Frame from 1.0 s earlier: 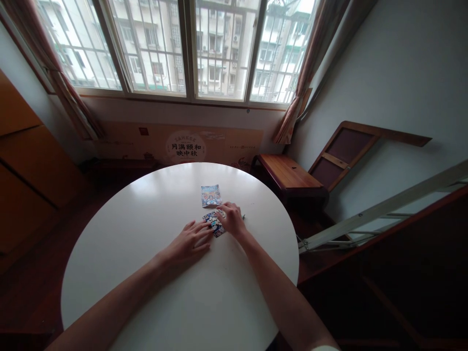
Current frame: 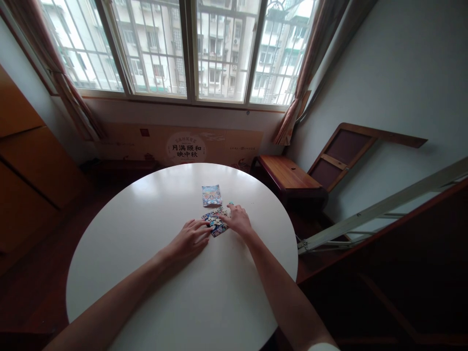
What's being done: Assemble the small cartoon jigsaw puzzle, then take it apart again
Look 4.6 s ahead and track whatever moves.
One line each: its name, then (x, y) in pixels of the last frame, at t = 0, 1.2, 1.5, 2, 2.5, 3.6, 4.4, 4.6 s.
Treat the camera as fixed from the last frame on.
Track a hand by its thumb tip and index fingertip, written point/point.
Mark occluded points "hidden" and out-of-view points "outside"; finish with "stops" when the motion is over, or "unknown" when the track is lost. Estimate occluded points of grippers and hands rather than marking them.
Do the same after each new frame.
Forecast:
small cartoon jigsaw puzzle pieces: (216, 222) (216, 223) (216, 223) (217, 222) (207, 223) (206, 228) (204, 226) (203, 225)
left hand: (207, 238)/(214, 230) (205, 233)/(207, 229) (206, 237)/(211, 225) (205, 235)/(209, 228) (206, 240)/(202, 220) stops
right hand: (219, 216)/(226, 205) (229, 212)/(230, 205) (224, 214)/(224, 206) (233, 230)/(231, 220) (217, 232)/(214, 223) (208, 244)/(205, 215) (207, 234)/(203, 211) (207, 232)/(202, 213)

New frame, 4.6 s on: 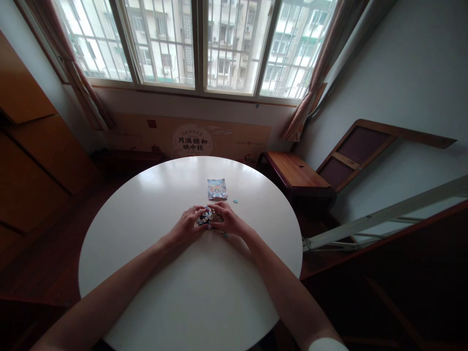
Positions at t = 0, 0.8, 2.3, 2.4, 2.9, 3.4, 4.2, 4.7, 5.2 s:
left hand: (207, 225)/(210, 211) (210, 228)/(210, 217) (205, 223)/(207, 225) (207, 225)/(209, 222) (206, 223)/(209, 218) (204, 217)/(208, 214) (202, 221)/(205, 212) (198, 213)/(200, 209) (195, 210)/(197, 206)
right hand: (212, 225)/(207, 206) (214, 212)/(208, 204) (210, 225)/(205, 215) (210, 222)/(205, 214) (214, 214)/(209, 210) (218, 209)/(213, 207) (214, 217)/(208, 212) (213, 217)/(208, 214) (217, 222)/(217, 209)

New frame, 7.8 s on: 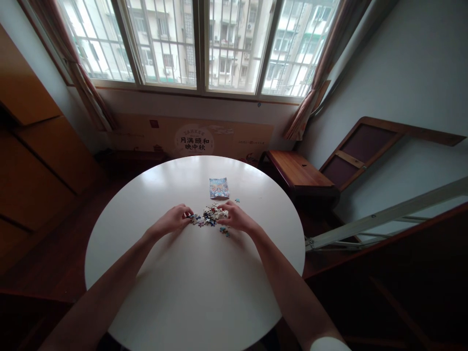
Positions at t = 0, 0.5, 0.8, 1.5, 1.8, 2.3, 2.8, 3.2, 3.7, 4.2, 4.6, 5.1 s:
left hand: (193, 219)/(194, 218) (197, 214)/(201, 214) (202, 223)/(209, 211) (198, 223)/(204, 210) (195, 220)/(199, 217) (194, 221)/(196, 212) (188, 224)/(183, 225) (194, 214)/(194, 213) (210, 233)/(211, 207) (211, 230)/(211, 206) (218, 229)/(223, 208) (216, 223)/(223, 212)
right hand: (218, 223)/(216, 211) (217, 216)/(214, 213) (229, 207)/(231, 195) (230, 231)/(227, 215) (226, 224)/(224, 221) (222, 227)/(224, 220) (226, 234)/(224, 229) (220, 215)/(219, 213) (217, 230)/(215, 218) (219, 214)/(216, 209) (226, 206)/(223, 202) (224, 208)/(221, 204)

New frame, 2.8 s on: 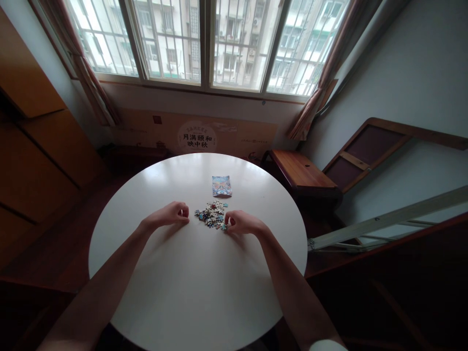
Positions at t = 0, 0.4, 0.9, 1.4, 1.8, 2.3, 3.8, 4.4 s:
left hand: (190, 221)/(186, 221) (197, 211)/(197, 210) (212, 230)/(213, 204) (213, 228)/(214, 203) (220, 226)/(225, 206) (219, 221)/(225, 209) (221, 215)/(225, 212) (225, 217)/(226, 210)
right hand: (229, 232)/(226, 227) (222, 213)/(221, 210) (219, 228)/(218, 216) (221, 212)/(218, 207) (229, 204)/(226, 200) (227, 206)/(224, 202) (226, 200)/(229, 193) (230, 197)/(229, 194)

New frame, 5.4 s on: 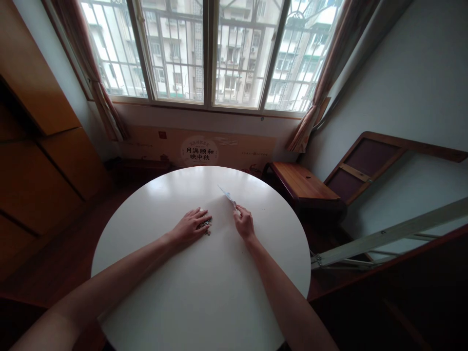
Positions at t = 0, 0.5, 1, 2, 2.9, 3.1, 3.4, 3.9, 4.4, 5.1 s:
small cartoon jigsaw puzzle pieces: (200, 223) (170, 208) (165, 207) stops
cartoon reference picture sheet: (227, 195) (226, 195) (227, 195) (225, 196) (202, 201) (197, 210) (178, 192) (165, 195) stops
left hand: (208, 227)/(212, 217) (180, 210)/(182, 202) (194, 213)/(195, 200) (198, 223)/(206, 217) (186, 211)/(189, 198) (189, 214)/(196, 210) (174, 202)/(174, 196) (162, 199)/(157, 193) (194, 225)/(198, 217) (195, 232)/(200, 215)
right hand: (235, 211)/(234, 206) (236, 212)/(234, 206) (236, 213)/(234, 206) (233, 214)/(232, 208) (214, 230)/(210, 215) (211, 235)/(206, 220) (213, 234)/(208, 220) (217, 226)/(213, 221) (233, 215)/(233, 226) (228, 218)/(229, 222)

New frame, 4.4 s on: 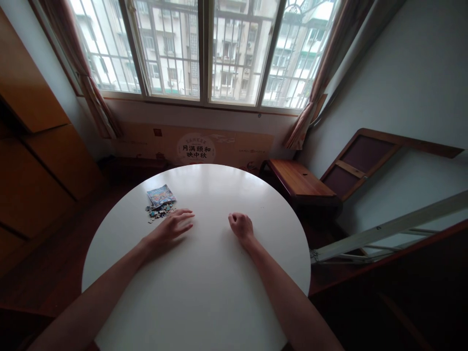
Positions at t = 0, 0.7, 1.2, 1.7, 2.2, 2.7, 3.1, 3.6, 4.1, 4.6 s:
cartoon reference picture sheet: (161, 196) (161, 196) (161, 196) (161, 196) (161, 196) (161, 196) (161, 196) (161, 196) (159, 194) (205, 199)
left hand: (191, 225)/(195, 217) (192, 232)/(197, 215) (196, 235)/(197, 214) (196, 235)/(197, 214) unknown
right hand: (231, 215)/(232, 225) (227, 217)/(227, 221) (216, 221)/(222, 209) unknown

